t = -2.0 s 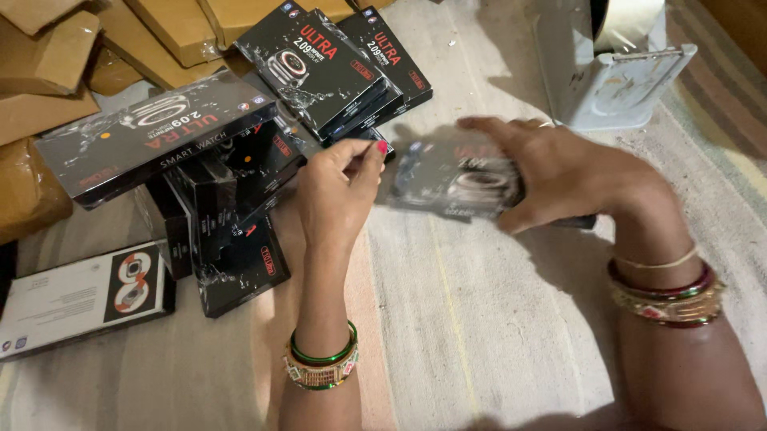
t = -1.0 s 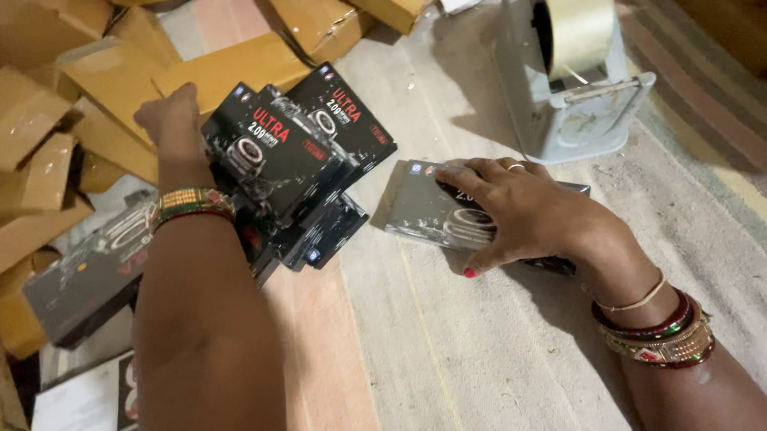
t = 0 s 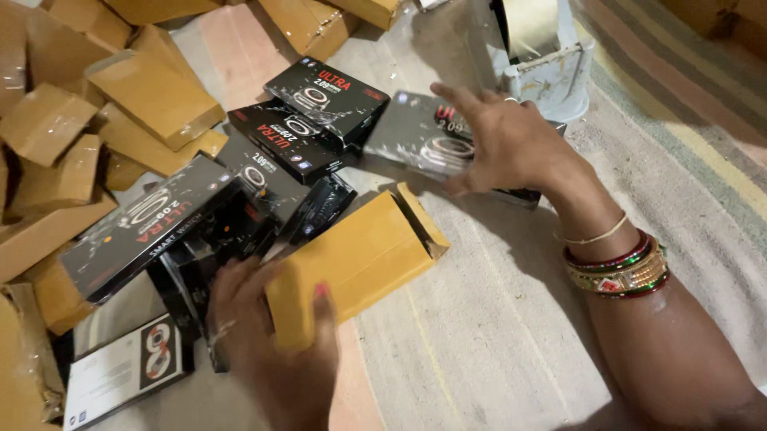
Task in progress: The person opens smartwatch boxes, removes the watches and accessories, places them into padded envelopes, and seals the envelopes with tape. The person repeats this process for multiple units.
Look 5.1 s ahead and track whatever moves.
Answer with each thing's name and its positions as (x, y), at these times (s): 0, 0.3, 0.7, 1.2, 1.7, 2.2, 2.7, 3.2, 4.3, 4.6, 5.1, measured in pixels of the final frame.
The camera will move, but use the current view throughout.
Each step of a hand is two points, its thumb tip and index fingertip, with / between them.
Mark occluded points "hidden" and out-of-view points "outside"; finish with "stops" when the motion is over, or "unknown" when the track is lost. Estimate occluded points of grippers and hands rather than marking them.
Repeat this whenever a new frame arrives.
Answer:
black smartwatch box: (458, 146) (444, 114) (456, 122) (459, 102) (460, 107) (443, 129) (446, 152) (402, 158) (423, 195) (427, 193) (419, 188)
yellow padded envelope: (354, 266) (355, 270) (347, 272) (342, 271) (346, 272) (332, 281) (332, 277) (330, 254) (356, 258) (361, 256) (360, 250)
left hand: (320, 292)/(283, 273) (407, 220)/(397, 202) (432, 235)/(405, 204) (422, 230)/(405, 220) (449, 247)/(394, 194) (432, 232)/(367, 180) (435, 255)/(363, 177) (398, 255)/(331, 146) (416, 274)/(373, 164) (410, 284)/(372, 170) (408, 276)/(362, 155)
right hand: (444, 197)/(436, 81) (435, 126)/(446, 75) (467, 76)/(459, 93) (489, 55)/(504, 35) (476, 98)/outside (481, 109)/(510, 49) (489, 127)/(497, 85) (444, 140)/(449, 128) (429, 191)/(425, 174) (435, 186)/(433, 168) (430, 182)/(420, 165)

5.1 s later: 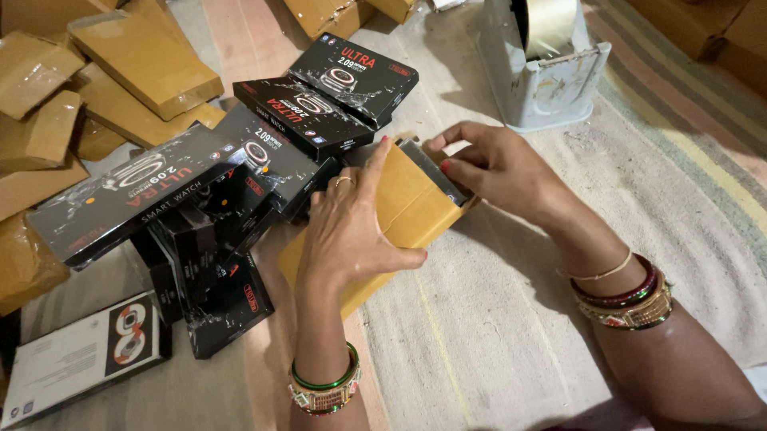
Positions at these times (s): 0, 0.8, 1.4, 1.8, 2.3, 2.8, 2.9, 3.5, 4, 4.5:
black smartwatch box: (433, 171) (432, 173) (437, 177) (445, 165) (448, 169) (445, 182) (442, 186) (457, 174) (463, 170) (469, 166)
yellow padded envelope: (372, 227) (374, 227) (374, 229) (382, 217) (385, 222) (382, 241) (381, 244) (388, 233) (389, 232) (406, 223)
left hand: (414, 259)/(379, 133) (418, 257)/(383, 132) (424, 253)/(390, 130) (430, 245)/(391, 118) (433, 248)/(395, 121) (395, 254)/(337, 166) (343, 246)/(298, 197) (260, 282)/(283, 240) (317, 249)/(296, 240) (482, 172)/(450, 132)
right hand: (446, 164)/(434, 149) (439, 166)/(446, 176) (446, 181)/(440, 168) (454, 171)/(443, 161) (450, 170)/(441, 164) (451, 182)/(441, 166) (452, 182)/(443, 171) (452, 179)/(440, 167) (458, 177)/(432, 170) (535, 119)/(562, 40)

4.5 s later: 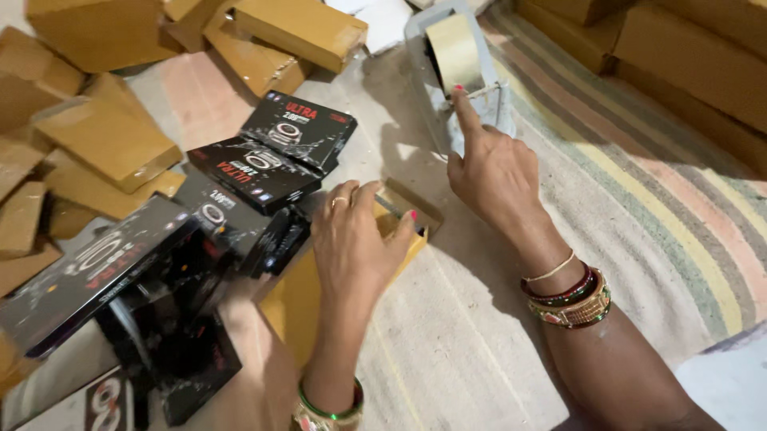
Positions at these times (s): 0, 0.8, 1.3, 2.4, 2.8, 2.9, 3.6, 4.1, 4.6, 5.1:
black smartwatch box: (395, 211) (392, 215) (384, 172) (302, 238) hidden hidden hidden hidden hidden hidden
yellow padded envelope: (342, 275) (344, 273) (362, 252) (296, 311) (299, 310) (301, 308) (311, 311) (315, 305) (304, 311) (306, 319)
left hand: (408, 216)/(373, 181) (374, 255)/(322, 229) (348, 235)/(297, 188) (270, 247)/(248, 234) (268, 252)/(209, 215) (256, 250)/(225, 209) (267, 226)/(254, 215) (254, 236)/(247, 208) (295, 255)/(213, 213) (312, 261)/(260, 229)
right hand: (456, 155)/(462, 84) (417, 207)/(422, 205) (409, 143)/(401, 153) (366, 225)/(352, 209) (358, 227)/(356, 211) (358, 225)/(354, 206) (348, 224)/(344, 204) (359, 217)/(364, 211) (327, 222)/(325, 209) (332, 249)/(322, 235)

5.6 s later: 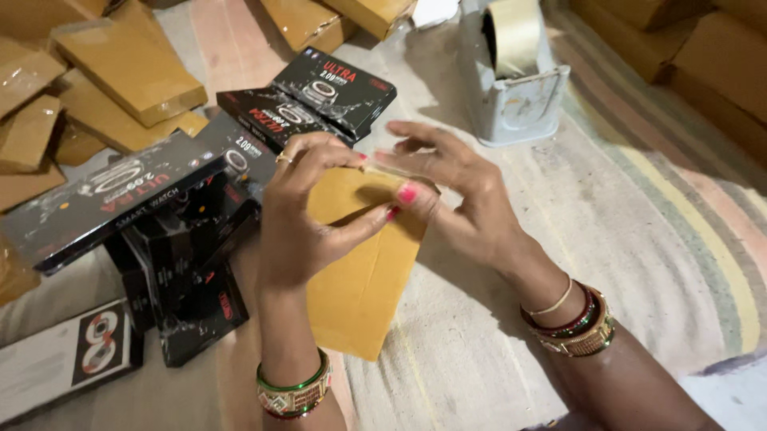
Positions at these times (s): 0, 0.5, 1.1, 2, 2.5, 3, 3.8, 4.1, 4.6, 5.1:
gray tape dispenser with tape roll: (513, 74) (513, 74) (513, 74) (513, 74) (513, 74) (513, 74) (513, 74) (513, 74) (502, 44) (510, 74)
strip of clear tape: hidden hidden (532, 77) (514, 99) (377, 169) (368, 180) (369, 169) (369, 169) (376, 176) hidden
left hand: (385, 205)/(357, 162) (379, 196)/(343, 158) (375, 192)/(340, 157) (381, 195)/(345, 161) (383, 200)/(348, 161) (385, 201)/(340, 151) (389, 204)/(351, 153) (379, 197)/(342, 155) stops
right hand: (413, 179)/(404, 143) (518, 63)/(550, 72) (553, 65)/(560, 77) (511, 112)/(514, 101) (390, 173)/(391, 162) (388, 168)/(417, 136) (387, 174)/(375, 160) (505, 142)/(573, 100) (485, 107)/(590, 44) (403, 173)/(375, 145)

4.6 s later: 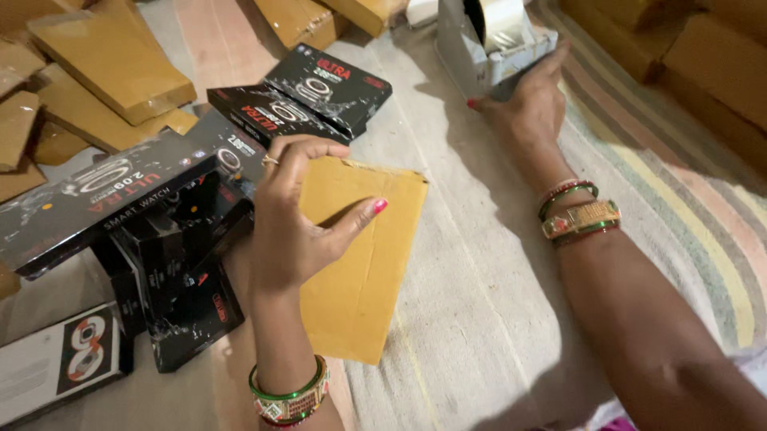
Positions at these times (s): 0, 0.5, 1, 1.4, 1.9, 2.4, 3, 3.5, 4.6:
yellow padded envelope: (357, 257) (353, 259) (387, 257) (387, 261) (371, 257) (398, 258) (374, 193) (376, 194) hidden
gray tape dispenser with tape roll: (494, 46) (501, 76) stops
left hand: (378, 199)/(342, 155) (378, 199)/(341, 158) (365, 221)/(337, 186) (361, 233)/(335, 218) (329, 308)/(278, 282) (385, 324)/(324, 257) (249, 181)/(296, 193) (302, 196)/(302, 187) (276, 183)/(303, 173)
right hand: (477, 108)/(579, 47) (399, 172)/(370, 144) (414, 160)/(417, 128) (383, 221)/(380, 161) (402, 193)/(408, 164) (430, 158)/(419, 174) (434, 132)/(446, 113) (349, 248)/(341, 180) outside

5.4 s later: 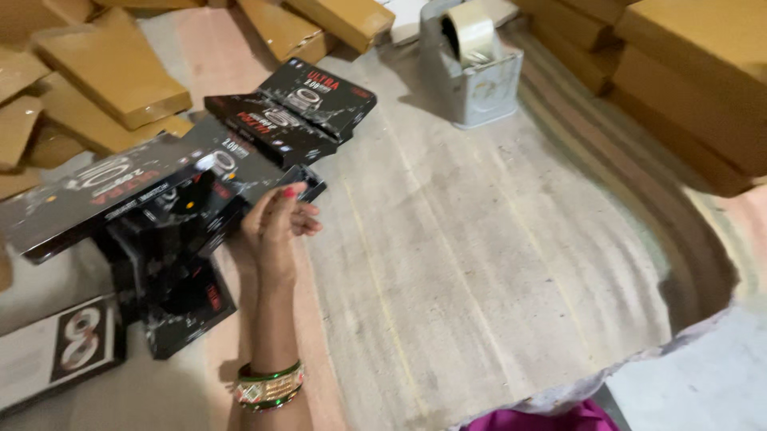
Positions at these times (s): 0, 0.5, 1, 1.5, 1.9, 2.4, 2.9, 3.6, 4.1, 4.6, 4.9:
black smartwatch box with lift-off lid: (270, 127) (270, 127) (275, 125) (370, 186) (379, 181) (384, 167) (372, 171) (389, 142) (429, 141) stops
white plastic tray: hidden hidden hidden hidden hidden (377, 183) (368, 188) (371, 191) (324, 184) (323, 175) (277, 183)
smartwatch face: hidden hidden hidden hidden hidden hidden hidden (328, 159) (297, 138) (348, 163) (348, 163)
black watch strap: hidden hidden hidden hidden hidden hidden hidden (388, 181) (374, 190) (359, 200) (359, 200)
left hand: (287, 193)/(300, 189) (283, 192)/(294, 190) (302, 196)/(309, 192) (337, 217)/(337, 208) (357, 194)/(349, 182) (363, 174)/(372, 155) (336, 178)/(363, 164) (309, 170)/(357, 162) (320, 171)/(321, 154) (341, 173)/(306, 143) (299, 189)/(274, 163)
right hand: (562, 146)/(566, 123) (337, 142)/(337, 111) (318, 136)/(316, 111) (386, 199)/(390, 136) (387, 209)/(385, 145) (394, 186)/(377, 155) (386, 186)/(362, 147) (398, 145)/(379, 135) (423, 153)/(432, 113) (414, 141)/(419, 123) (380, 174)/(382, 171)

